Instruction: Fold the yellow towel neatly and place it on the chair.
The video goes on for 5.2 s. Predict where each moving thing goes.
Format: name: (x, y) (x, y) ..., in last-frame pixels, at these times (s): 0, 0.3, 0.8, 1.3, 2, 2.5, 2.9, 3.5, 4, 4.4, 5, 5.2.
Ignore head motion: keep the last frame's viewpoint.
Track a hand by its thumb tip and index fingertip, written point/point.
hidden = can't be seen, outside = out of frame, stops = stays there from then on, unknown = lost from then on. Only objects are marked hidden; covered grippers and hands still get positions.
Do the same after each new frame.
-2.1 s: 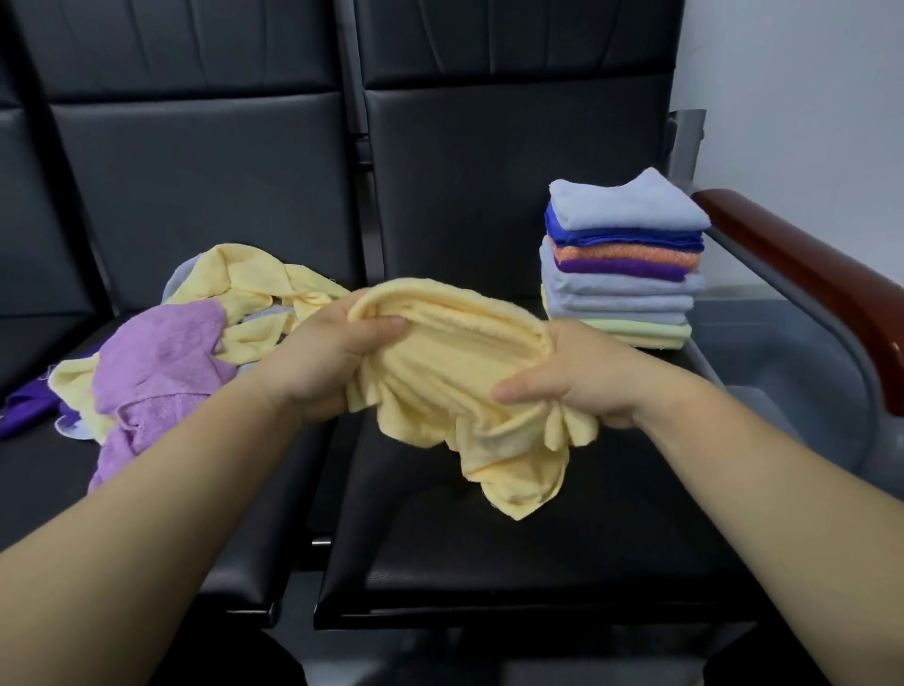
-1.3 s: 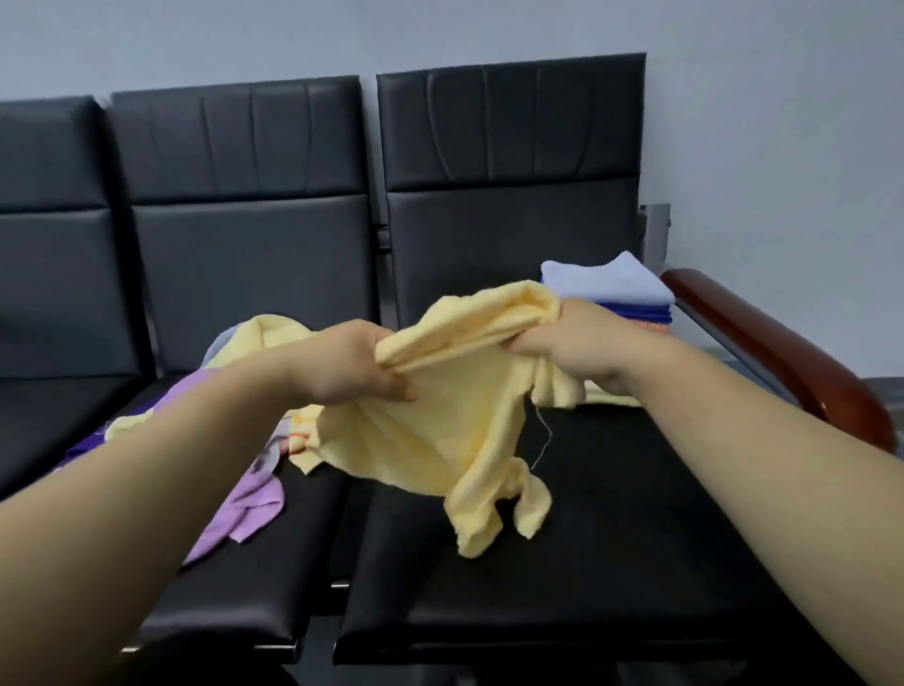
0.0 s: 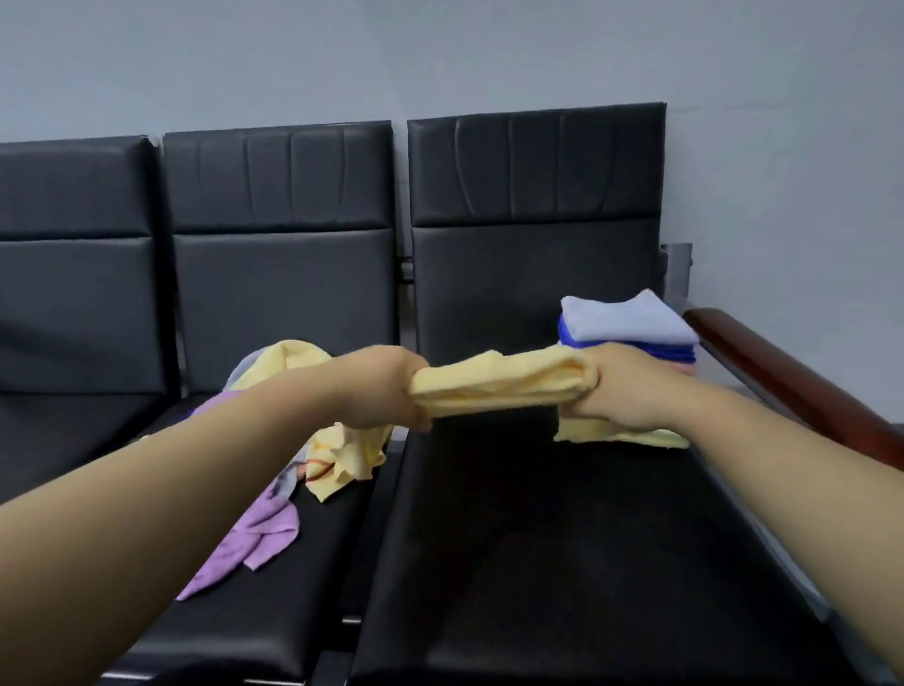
yellow towel: (497, 382) (500, 542) (502, 575) (499, 575) (499, 580) (498, 582) (493, 576) (473, 513) (465, 346) (481, 479) (484, 544) (483, 536)
left hand: (429, 426)/(421, 406) (445, 553)/(427, 540) (468, 538)/(444, 556) (459, 487)/(436, 500) (423, 460)/(423, 472) (418, 472)/(412, 474) (405, 472)/(403, 471) (364, 417)/(365, 416) (325, 325)/(331, 329) (348, 472)/(345, 482) (344, 489)/(345, 495) (350, 473)/(354, 482)
right hand: (562, 406)/(570, 404) (568, 563)/(579, 538) (546, 525)/(574, 549) (582, 516)/(579, 494) (596, 473)/(596, 483) (590, 484)/(599, 483) (602, 478)/(599, 475) (580, 422)/(584, 425) (596, 324)/(593, 337) (594, 470)/(595, 481) (598, 500)/(603, 502) (592, 480)/(603, 487)

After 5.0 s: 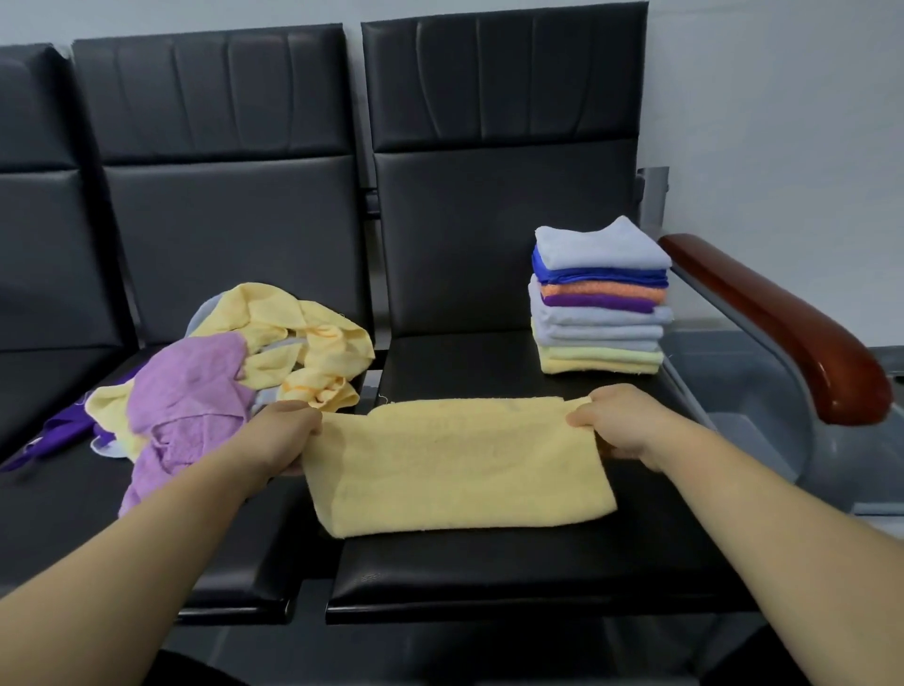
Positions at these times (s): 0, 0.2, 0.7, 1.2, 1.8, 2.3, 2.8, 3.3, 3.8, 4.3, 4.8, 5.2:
yellow towel: (459, 467) (458, 457) (461, 436) (462, 435) (493, 442) (505, 437) (503, 438) (508, 476) (482, 467) (472, 454) (476, 453) (606, 419)
left hand: (315, 422)/(316, 428) (321, 407)/(326, 416) (341, 390)/(334, 387) (354, 404)/(339, 394) (470, 410)/(434, 399) (496, 436)/(470, 416) (551, 547)/(540, 521) (454, 508)/(456, 502) (406, 405)/(413, 409) (410, 383)/(404, 396) (421, 416)/(414, 423) (543, 387)/(540, 395)
right hand: (570, 419)/(575, 422) (565, 401)/(575, 408) (555, 384)/(558, 385) (549, 390)/(562, 376) (545, 427)/(546, 438) (565, 451)/(590, 441) (581, 458)/(591, 459) (581, 443)/(555, 450) (527, 413)/(532, 420) (516, 410)/(534, 416) (508, 424)/(519, 429) (633, 390)/(648, 398)

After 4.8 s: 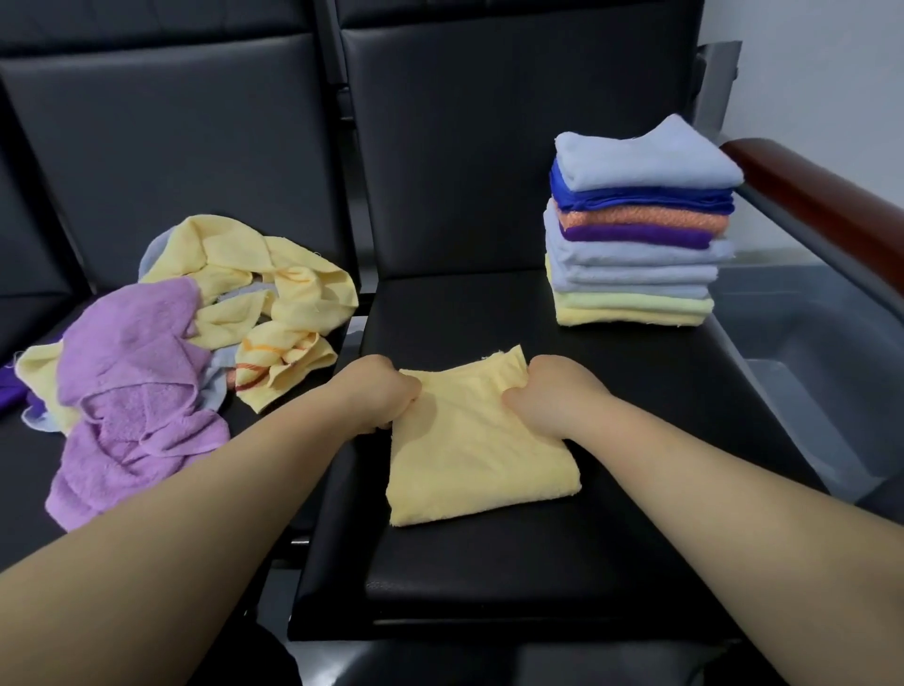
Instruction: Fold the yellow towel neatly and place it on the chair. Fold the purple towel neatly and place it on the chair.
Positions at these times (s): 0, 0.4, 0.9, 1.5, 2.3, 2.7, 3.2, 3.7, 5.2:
yellow towel: (473, 441) (637, 398) (665, 393) (677, 369) stops
light purple towel: (130, 393) (130, 393) (130, 393) (130, 393) (131, 390) (393, 431) (436, 473) (434, 433) (422, 416)
left hand: (408, 383)/(401, 390) (560, 346)/(556, 355) (523, 355)/(502, 363) (170, 359)/(147, 334) (131, 270)/(118, 294) (374, 276)/(373, 291) (459, 374)/(472, 363) (522, 441)/(480, 437) (436, 327)/(439, 346)
right hand: (515, 392)/(529, 399) (674, 350)/(695, 361) (609, 361)/(639, 333) (254, 387)/(265, 369) (181, 362)/(179, 354) (443, 343)/(450, 339) (552, 449)/(554, 449) (536, 319)/(524, 324) (497, 357)/(498, 334)

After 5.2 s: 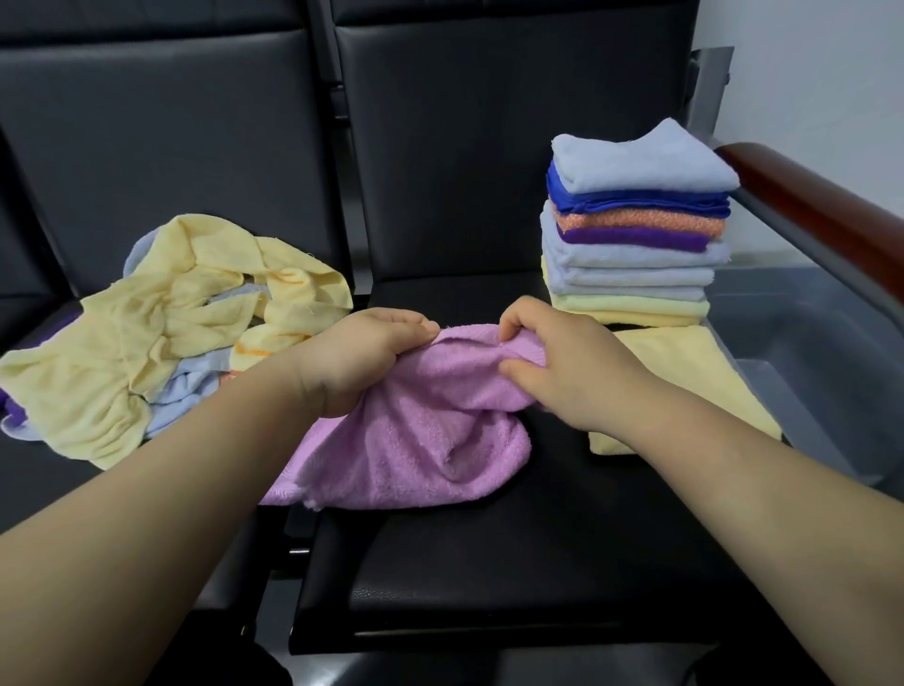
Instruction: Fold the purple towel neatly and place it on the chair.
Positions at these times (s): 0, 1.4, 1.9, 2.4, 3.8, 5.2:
light purple towel: (424, 421) (414, 434) (427, 411) (410, 396) (414, 241) (402, 174)
left hand: (437, 330)/(440, 350) (436, 397)/(423, 375) (435, 338)/(454, 324) (405, 307)/(422, 296) (315, 130)/(337, 61) (278, 236)/(279, 229)
right hand: (499, 361)/(501, 338) (488, 393)/(505, 390) (495, 440)/(484, 407) (478, 418)/(466, 373) (576, 42)/(624, 82) (526, 227)/(531, 208)

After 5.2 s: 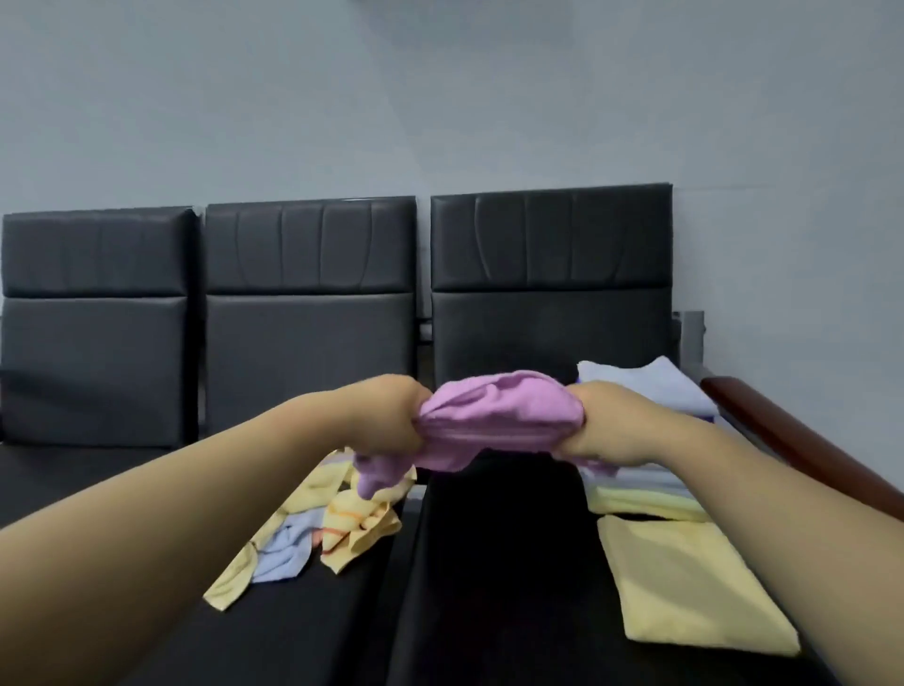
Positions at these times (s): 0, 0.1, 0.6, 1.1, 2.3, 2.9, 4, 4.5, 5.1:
light purple towel: (487, 417) (496, 495) (494, 612) outside outside outside outside (488, 674) (483, 657)
left hand: (409, 445)/(408, 439) (421, 528)/(415, 515) (473, 583)/(447, 590) (450, 623)/(440, 642) (426, 575)/(418, 579) (425, 557)/(420, 562) (420, 549)/(416, 552) (397, 543)/(387, 534) (344, 530)/(343, 543)
right hand: (561, 450)/(563, 438) (573, 545)/(581, 529) (541, 614)/(564, 590) outside/(563, 672) (566, 582)/(555, 572) (561, 560)/(573, 559) (550, 553)/(557, 551) (580, 526)/(584, 534) (585, 524)/(581, 520)

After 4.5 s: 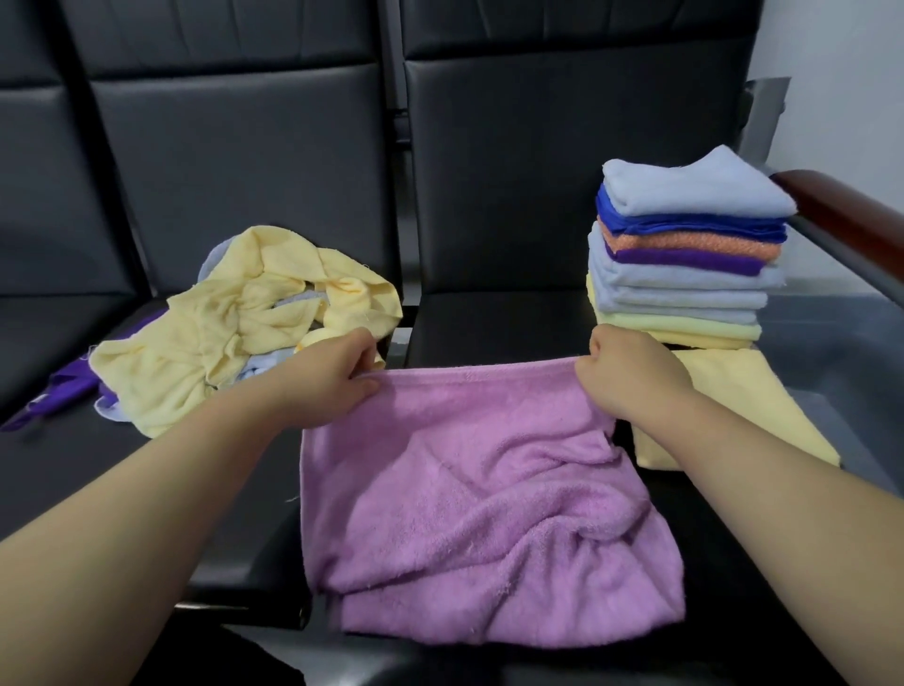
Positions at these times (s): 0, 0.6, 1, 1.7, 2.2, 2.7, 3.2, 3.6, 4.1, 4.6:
light purple towel: (483, 502) (478, 487) (445, 211) (488, 453) (486, 446) (497, 444) (504, 444) (499, 440) (499, 435) (489, 428)
left hand: (376, 380)/(361, 370) (310, 367)/(310, 381) (228, 108)/(243, 106) (301, 430)/(302, 433) (341, 408)/(336, 422) (465, 413)/(436, 414) (491, 433)/(474, 419) (491, 435)/(480, 420) (474, 402)/(469, 399) (369, 384)/(364, 392)
right hand: (595, 355)/(599, 364) (602, 352)/(598, 348) (685, 47)/(673, 50) (642, 443)/(650, 451) (613, 397)/(614, 406) (578, 379)/(595, 387) (569, 362)/(577, 359) (580, 357)/(573, 317) (559, 421)/(573, 405) (575, 358)/(580, 354)

